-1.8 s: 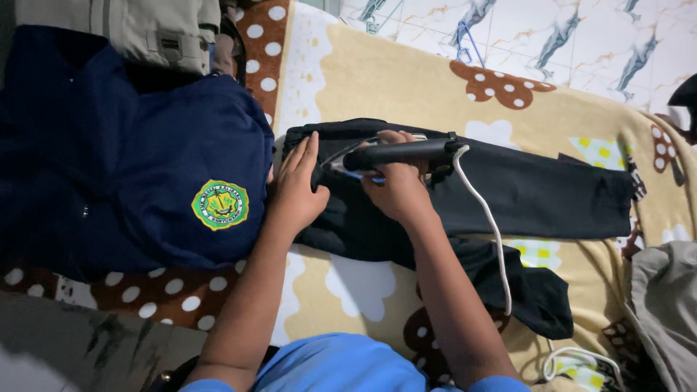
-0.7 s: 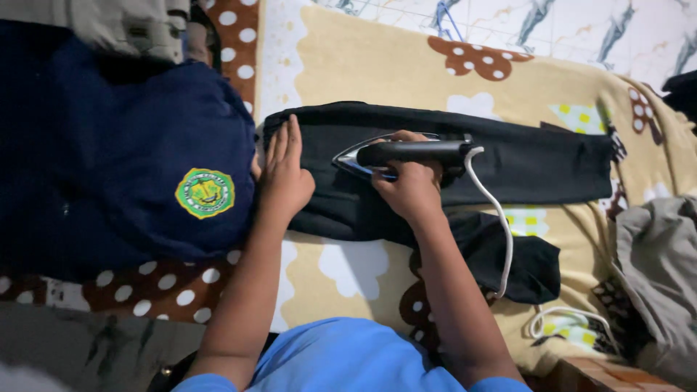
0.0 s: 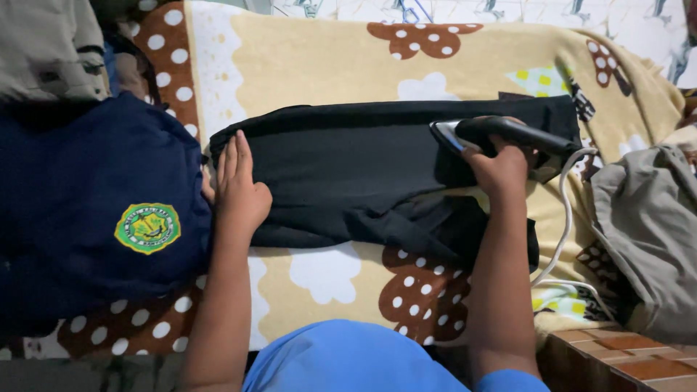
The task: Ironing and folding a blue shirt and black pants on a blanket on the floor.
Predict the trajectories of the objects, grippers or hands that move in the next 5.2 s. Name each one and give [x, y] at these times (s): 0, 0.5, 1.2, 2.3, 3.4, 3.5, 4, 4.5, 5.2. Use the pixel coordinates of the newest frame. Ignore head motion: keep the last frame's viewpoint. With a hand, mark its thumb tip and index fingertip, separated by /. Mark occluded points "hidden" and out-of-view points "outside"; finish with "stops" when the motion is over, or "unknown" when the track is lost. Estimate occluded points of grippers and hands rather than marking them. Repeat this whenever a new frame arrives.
black electric iron: [503, 139] [535, 154] [608, 236] [636, 221] stops
black pants: [376, 169] [376, 169] [376, 169] [376, 169] [408, 161] [407, 160] [410, 143] [402, 145] [414, 159]
left hand: [254, 185]/[238, 133] [259, 191]/[250, 147] [327, 203]/[339, 188] [320, 246]/[318, 208] [261, 177]/[266, 165] [262, 166]/[265, 155] [269, 132]/[258, 129] [269, 170]/[262, 164] [253, 174]/[249, 161]
right hand: [465, 153]/[477, 125] [495, 159]/[537, 118] [613, 263]/[649, 235] [534, 262]/[563, 258] [543, 204]/[546, 200] [542, 192]/[543, 190] [534, 127]/[548, 121] [515, 202]/[512, 177] [632, 184]/[650, 160]

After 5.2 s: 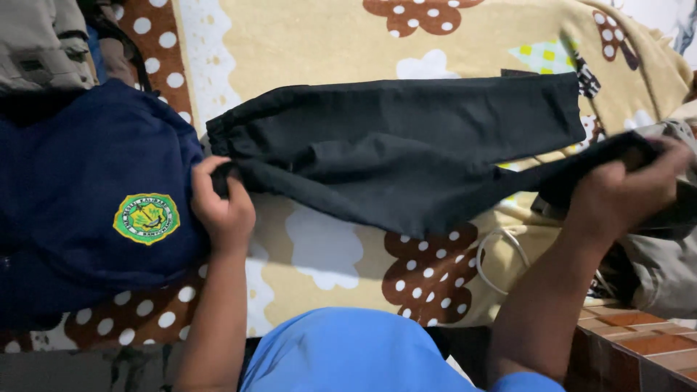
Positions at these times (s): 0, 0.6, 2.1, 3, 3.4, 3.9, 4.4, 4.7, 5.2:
black electric iron: [660, 216] [660, 216] [660, 216] [660, 216] [660, 216] [633, 208] [612, 204] [594, 198] [481, 142]
black pants: [397, 152] [399, 124] stops
left hand: [230, 174]/[224, 161] [232, 102]/[210, 97] [310, 162]/[296, 107] [356, 178]/[356, 136] [439, 226]/[457, 193] [454, 238]/[471, 212] [413, 197]/[424, 182] [373, 173]/[378, 155] [316, 156]/[314, 139]
right hand: [627, 174]/[646, 147] [591, 78]/[597, 84] [510, 111]/[524, 85] [522, 180]/[537, 158] [602, 254]/[628, 244] [651, 239]/[691, 244] [653, 234]/[661, 210] [632, 224]/[630, 224] [516, 163]/[527, 150]

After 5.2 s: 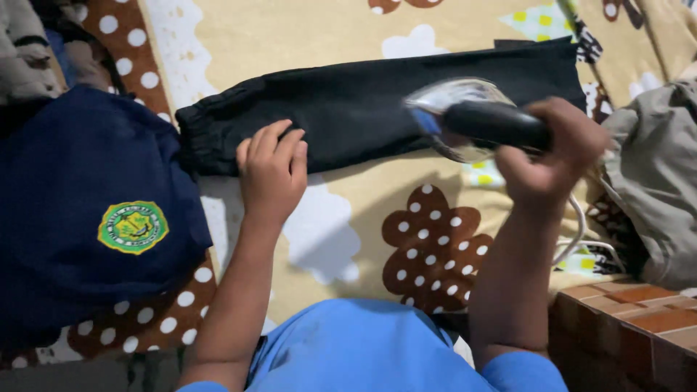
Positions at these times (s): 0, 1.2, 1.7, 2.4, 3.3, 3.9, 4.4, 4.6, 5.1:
black electric iron: [477, 120] [354, 104] [387, 98] [450, 91] [528, 88] [488, 84] [437, 79] [418, 80] [360, 87]
left hand: [304, 147]/[302, 130] [297, 141]/[271, 102] [297, 141]/[272, 102] [298, 138]/[272, 100] [296, 138]/[270, 98] [290, 140]/[262, 102] [261, 139]/[241, 113] [256, 143]/[223, 115] [233, 147]/[205, 112]
right hand: [515, 142]/[526, 127] [302, 105]/[332, 91] [341, 100]/[373, 87] [414, 86]/[452, 84] [508, 74]/[542, 68] [462, 79]/[493, 74] [392, 78]/[430, 73] [368, 79]/[405, 72] [303, 91]/[337, 82]

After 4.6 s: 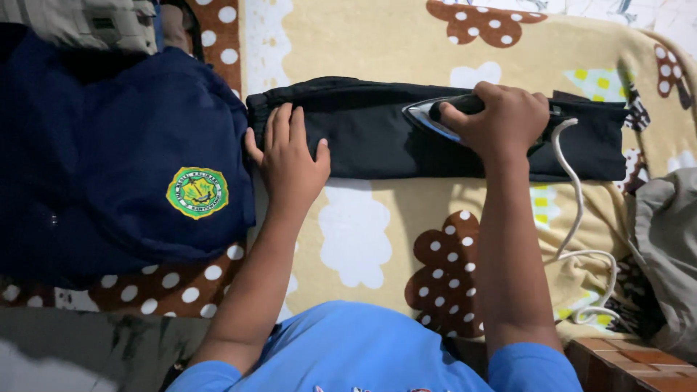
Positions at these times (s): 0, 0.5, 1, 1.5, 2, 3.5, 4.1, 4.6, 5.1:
black electric iron: [479, 118] [423, 112] [372, 116] [369, 126] [448, 138] [647, 221] [652, 242] [661, 243] [661, 243]
black pants: [414, 142] [414, 142] [414, 142] [414, 142] [414, 142] [476, 151] [475, 151] [459, 153] [401, 142]
left hand: [323, 144]/[300, 110] [300, 143]/[285, 105] [286, 129]/[282, 102] [282, 134]/[282, 107] [283, 132]/[283, 105] [291, 125]/[254, 86] [294, 133]/[253, 100] [284, 129]/[245, 95] [218, 116]/[153, 58]
right hand: [443, 108]/[481, 109] [384, 106]/[418, 104] [325, 115]/[358, 108] [318, 133]/[353, 124] [413, 134]/[447, 132] outside outside [469, 149]/[468, 114] [400, 122]/[376, 96]

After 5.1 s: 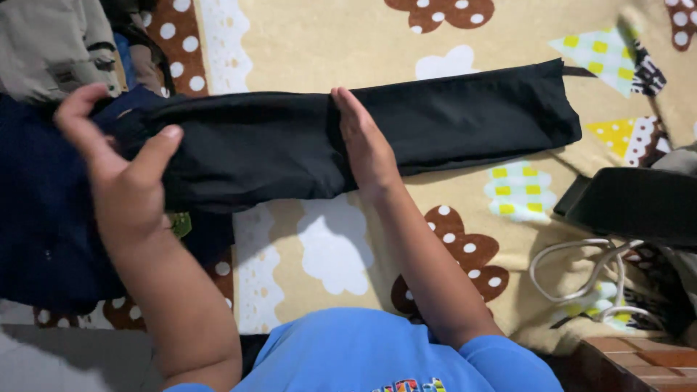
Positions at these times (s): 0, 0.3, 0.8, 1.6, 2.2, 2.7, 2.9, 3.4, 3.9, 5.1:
black pants: [343, 139] [461, 114] [475, 103] [469, 109] [451, 119] [355, 163] [368, 156] [400, 137] [390, 137] [397, 154]
left hand: [172, 141]/[101, 100] [380, 101]/[333, 25] [417, 180]/[418, 111] [361, 144]/[336, 107] [348, 129]/[321, 92] [321, 153]/[291, 104] [370, 149]/[353, 100] [417, 162]/[421, 112] [424, 182]/[418, 118] [370, 141]/[369, 126]
right hand: [362, 116]/[340, 94] [429, 94]/[385, 82] [543, 96]/[509, 73] [457, 103]/[466, 63] [440, 107]/[418, 81] [358, 134]/[314, 120] [398, 118]/[349, 131] [442, 130]/[431, 106] [436, 114]/[430, 83] [381, 125]/[403, 78]

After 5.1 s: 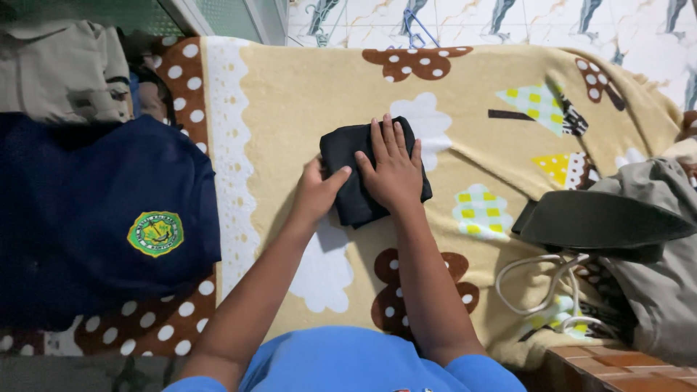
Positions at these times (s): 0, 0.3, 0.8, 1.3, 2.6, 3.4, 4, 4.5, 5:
black pants: [370, 172] [374, 172] [378, 159] [366, 175] [233, 198] [50, 165] [40, 96] [55, 104] [57, 111]
left hand: [348, 169]/[347, 156] [356, 168]/[360, 159] [388, 185]/[398, 146] [356, 183]/[296, 136] [191, 220]/[201, 199] outside/[7, 163] outside [9, 85]/outside [14, 86]/[17, 77]
right hand: [358, 156]/[376, 119] [367, 150]/[381, 117] [405, 141]/[383, 117] [381, 140]/[346, 119] [299, 195]/[273, 162] [133, 170]/[101, 125] [99, 92]/[67, 41] [45, 80]/outside [41, 90]/[12, 47]

